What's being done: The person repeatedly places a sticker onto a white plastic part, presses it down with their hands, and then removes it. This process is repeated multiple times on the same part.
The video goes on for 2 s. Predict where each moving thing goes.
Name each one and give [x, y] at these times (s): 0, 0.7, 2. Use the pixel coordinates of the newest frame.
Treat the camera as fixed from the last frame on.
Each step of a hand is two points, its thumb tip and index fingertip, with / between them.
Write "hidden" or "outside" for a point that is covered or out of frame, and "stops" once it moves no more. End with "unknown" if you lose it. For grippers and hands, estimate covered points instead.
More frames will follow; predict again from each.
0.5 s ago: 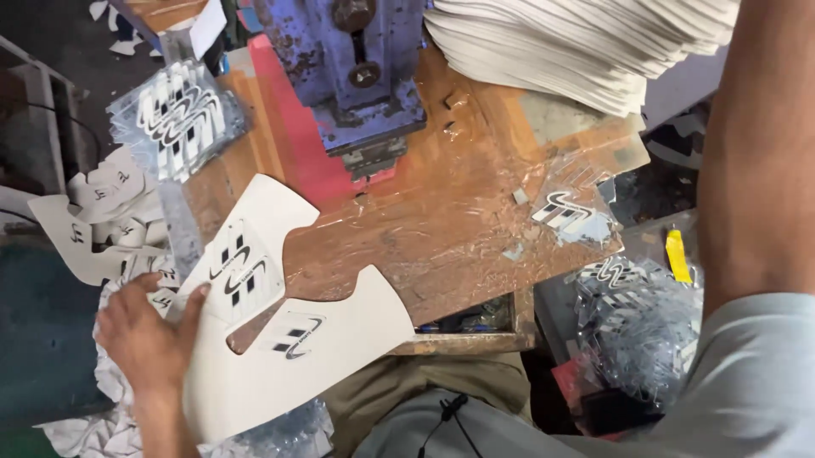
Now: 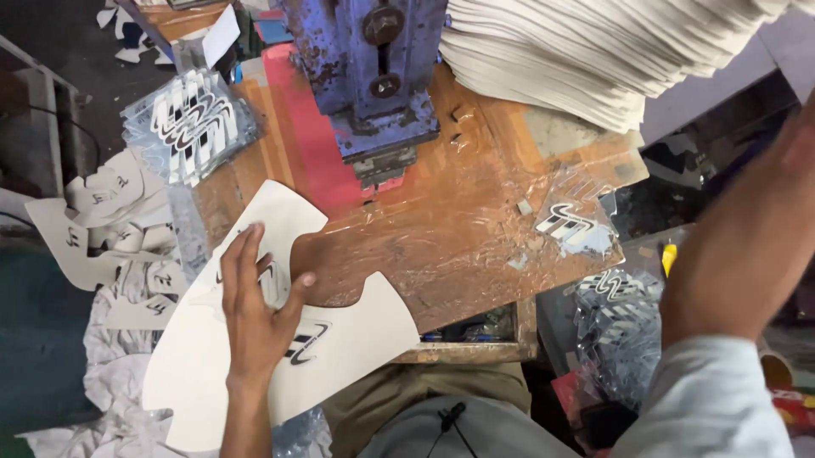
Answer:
white shoe upper cutout: hidden [378, 227] [346, 236]
clear logo sticker sheet: [568, 224] [568, 224] [444, 268]
left hand: [308, 270]/[258, 223] [385, 271]/[332, 208] [353, 244]/[337, 203]
right hand: [688, 95]/[681, 74] [457, 265]/[459, 223] [483, 236]/[478, 223]

